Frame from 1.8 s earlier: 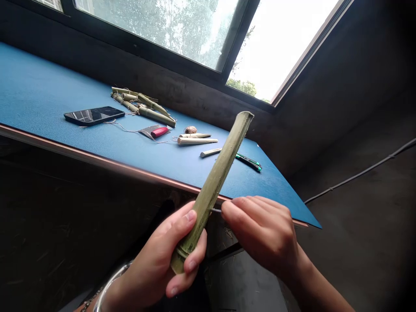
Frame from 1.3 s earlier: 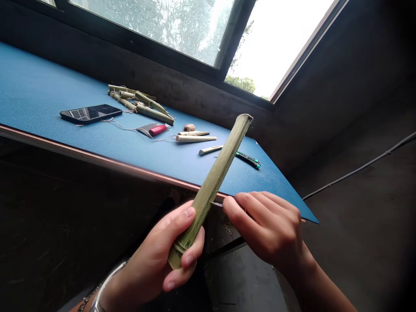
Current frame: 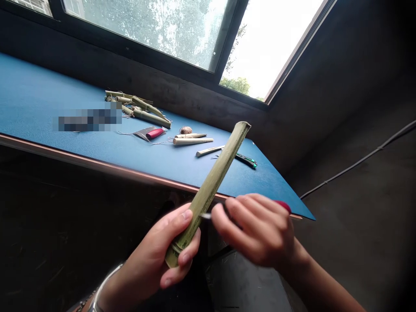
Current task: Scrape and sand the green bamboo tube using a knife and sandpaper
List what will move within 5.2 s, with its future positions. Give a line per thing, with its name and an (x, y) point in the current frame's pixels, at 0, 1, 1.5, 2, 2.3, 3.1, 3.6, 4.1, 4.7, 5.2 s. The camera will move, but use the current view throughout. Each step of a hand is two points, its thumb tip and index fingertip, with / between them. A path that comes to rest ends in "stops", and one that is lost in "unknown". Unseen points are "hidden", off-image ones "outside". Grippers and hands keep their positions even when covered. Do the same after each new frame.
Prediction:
green bamboo tube: (208, 192) (209, 195) (209, 195) (209, 195) (208, 199) (207, 200) (208, 202) (209, 203) (210, 198) (209, 199)
red-handled knife: (208, 216) (207, 222) (212, 212) (215, 211) (214, 216) (210, 224) (206, 233) (207, 236) (213, 221) (213, 221)
left hand: (196, 209)/(208, 226) (197, 208)/(213, 219) (196, 212)/(209, 224) (197, 214)/(212, 222) stops
right hand: (220, 213)/(216, 210) (220, 215)/(218, 210) (221, 216)/(218, 211) (221, 221)/(218, 216) (223, 222)/(220, 216) (220, 227)/(216, 219) (219, 231)/(215, 221) (222, 227)/(217, 220) (219, 234)/(215, 224) (220, 234)/(215, 225)

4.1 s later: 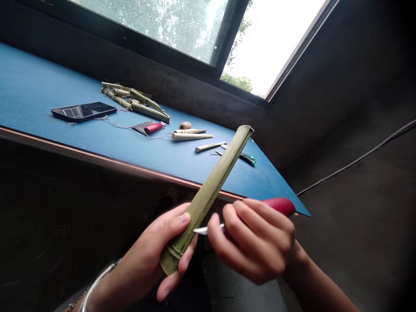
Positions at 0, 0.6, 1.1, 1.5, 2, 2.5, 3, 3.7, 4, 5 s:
green bamboo tube: (207, 198) (208, 193) (208, 194) (208, 194) (210, 191) (207, 192) (206, 193) (202, 188) (202, 187) (202, 193)
red-handled knife: (205, 231) (212, 215) (212, 216) (204, 230) (208, 223) (206, 223) (197, 242) (199, 236) (203, 224) (206, 215)
left hand: (193, 210)/(209, 215) (195, 209)/(210, 214) (194, 210)/(210, 216) (194, 210)/(210, 215) (194, 210)/(210, 217) (193, 208)/(209, 212) (193, 207)/(210, 212) (191, 208)/(204, 203) (190, 208)/(204, 205) (189, 209)/(205, 209)
right hand: (220, 222)/(216, 215) (217, 228)/(213, 219) (218, 229)/(213, 220) (216, 231)/(212, 222) (211, 236)/(210, 223) (214, 230)/(211, 221) (213, 233)/(210, 222) (212, 229)/(210, 220) (214, 225)/(211, 220) (219, 213)/(216, 209)

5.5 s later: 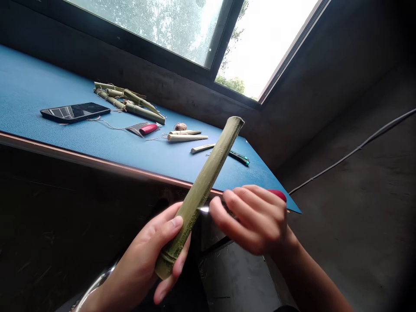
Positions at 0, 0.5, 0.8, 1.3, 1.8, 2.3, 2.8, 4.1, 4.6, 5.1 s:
red-handled knife: (206, 209) (204, 215) (206, 211) (211, 203) (215, 196) (212, 197) (206, 209) (212, 197) (215, 188) (212, 196)

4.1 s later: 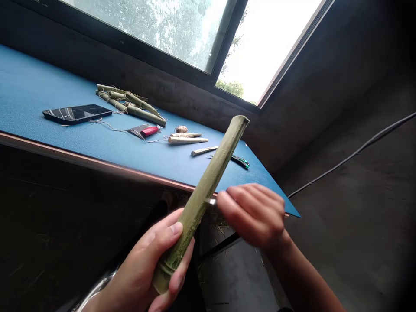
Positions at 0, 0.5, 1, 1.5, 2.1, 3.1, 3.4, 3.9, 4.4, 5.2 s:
green bamboo tube: (202, 199) (198, 197) (198, 200) (199, 202) (199, 199) (199, 198) (196, 203) (197, 200) (194, 197) (197, 201)
red-handled knife: (213, 202) (216, 193) (213, 200) (207, 211) (213, 195) (221, 182) (219, 184) (221, 176) (217, 179) (215, 188)
left hand: (185, 215)/(204, 216) (184, 216)/(203, 216) (186, 217)/(203, 219) (185, 217)/(203, 221) (184, 215)/(203, 215) (186, 214)/(204, 215) (183, 214)/(201, 219) (186, 215)/(201, 226) (184, 214)/(198, 225) (185, 213)/(197, 229)
right hand: (220, 203)/(216, 202) (219, 201)/(215, 200) (219, 203)/(216, 203) (219, 204)/(215, 203) (219, 200)/(216, 199) (226, 189)/(221, 191) (228, 184)/(224, 187) (227, 181)/(224, 183) stops

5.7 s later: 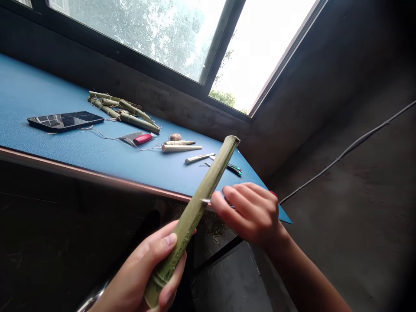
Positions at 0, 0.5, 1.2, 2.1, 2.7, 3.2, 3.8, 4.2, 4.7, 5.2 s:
green bamboo tube: (194, 215) (193, 214) (187, 204) (196, 210) (195, 212) (196, 214) (200, 218) (196, 214) (196, 218) (197, 219)
red-handled knife: (208, 201) (201, 216) (200, 211) (183, 263) (182, 261) (200, 235) (202, 231) (217, 203) (215, 209) (213, 215)
left hand: (182, 224)/(197, 236) (182, 222)/(198, 230) (180, 223)/(197, 231) (183, 223)/(200, 228) (181, 225)/(199, 234) (182, 226)/(199, 225) (179, 230)/(198, 228) (180, 231)/(196, 229) (182, 232)/(200, 233) (182, 233)/(201, 234)
right hand: (220, 190)/(218, 192) (216, 203)/(213, 199) (208, 212)/(207, 210) (201, 241)/(198, 232) (200, 239)/(198, 229) (212, 227)/(208, 223) (217, 219)/(212, 216) (221, 216)/(215, 213) (221, 223)/(216, 219) (218, 225)/(214, 219)

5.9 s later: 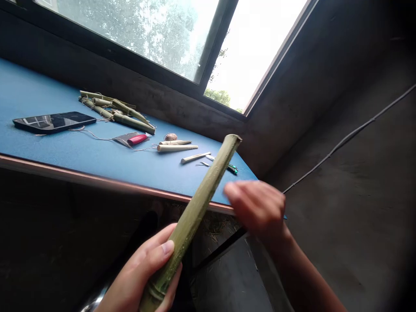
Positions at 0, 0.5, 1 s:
green bamboo tube: (192, 219) (198, 223) (203, 227)
red-handled knife: (236, 191) (252, 176) (245, 181)
right hand: (229, 192)/(223, 192) (254, 166)/(245, 170) (242, 161)/(235, 152)

